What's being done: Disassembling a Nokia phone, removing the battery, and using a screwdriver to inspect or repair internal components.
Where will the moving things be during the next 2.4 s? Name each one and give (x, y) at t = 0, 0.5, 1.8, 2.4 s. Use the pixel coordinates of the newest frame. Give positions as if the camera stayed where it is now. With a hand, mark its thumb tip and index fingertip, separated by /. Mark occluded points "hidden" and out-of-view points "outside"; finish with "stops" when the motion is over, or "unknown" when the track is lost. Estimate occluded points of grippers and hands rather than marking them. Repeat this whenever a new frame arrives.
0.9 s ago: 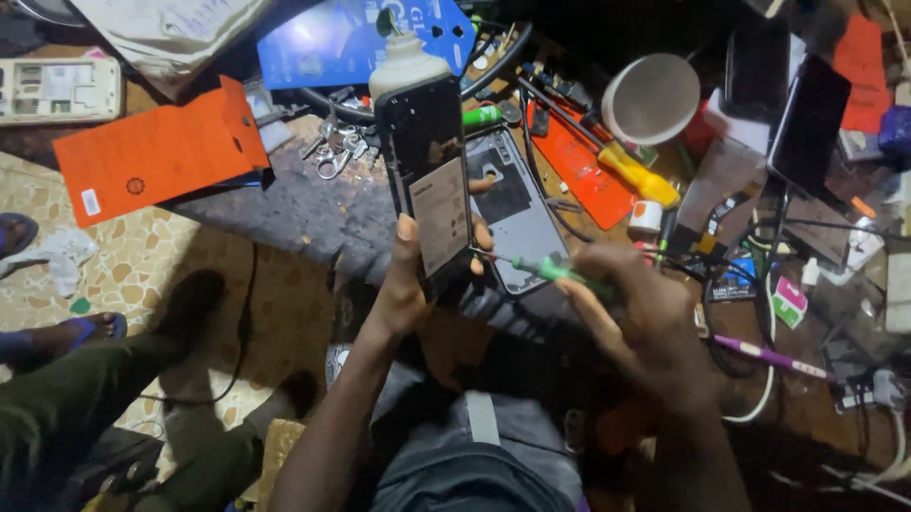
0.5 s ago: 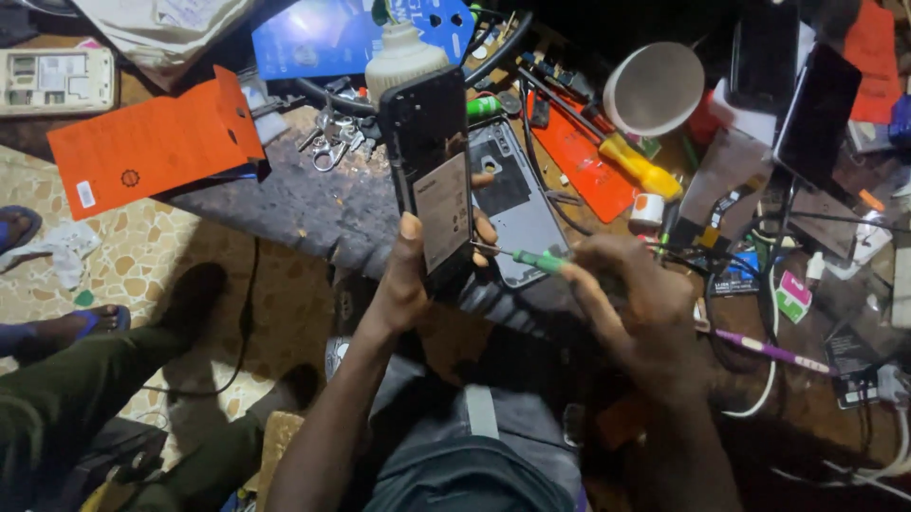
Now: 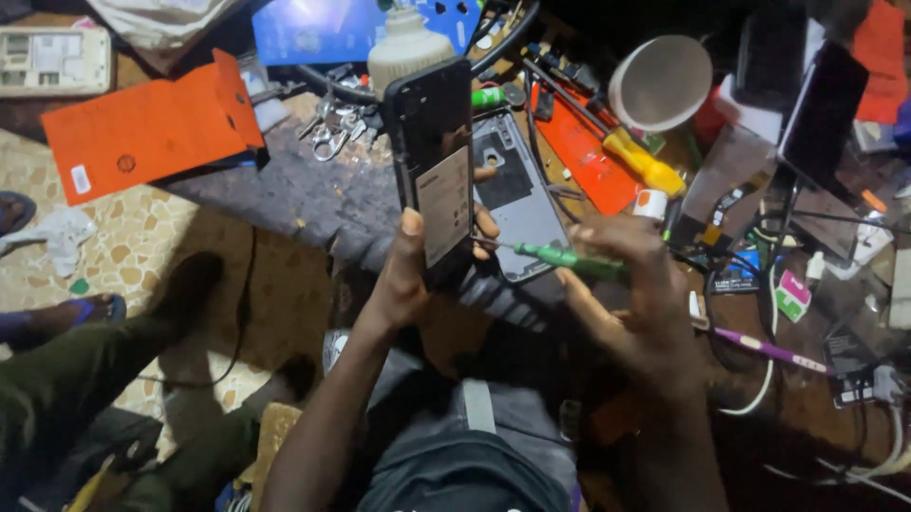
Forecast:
black Nokia phone with exposed battery: (433, 171) (436, 172) (424, 169) (414, 168)
green-handled screwdriver: (552, 256) (541, 265) (548, 283) (559, 277)
left hand: (408, 218)/(488, 173) (408, 217)/(485, 176) (386, 195)/(480, 175) (379, 201)/(477, 170)
right hand: (561, 280)/(589, 237) (557, 283)/(555, 261) (550, 298)/(544, 274) (569, 296)/(567, 274)

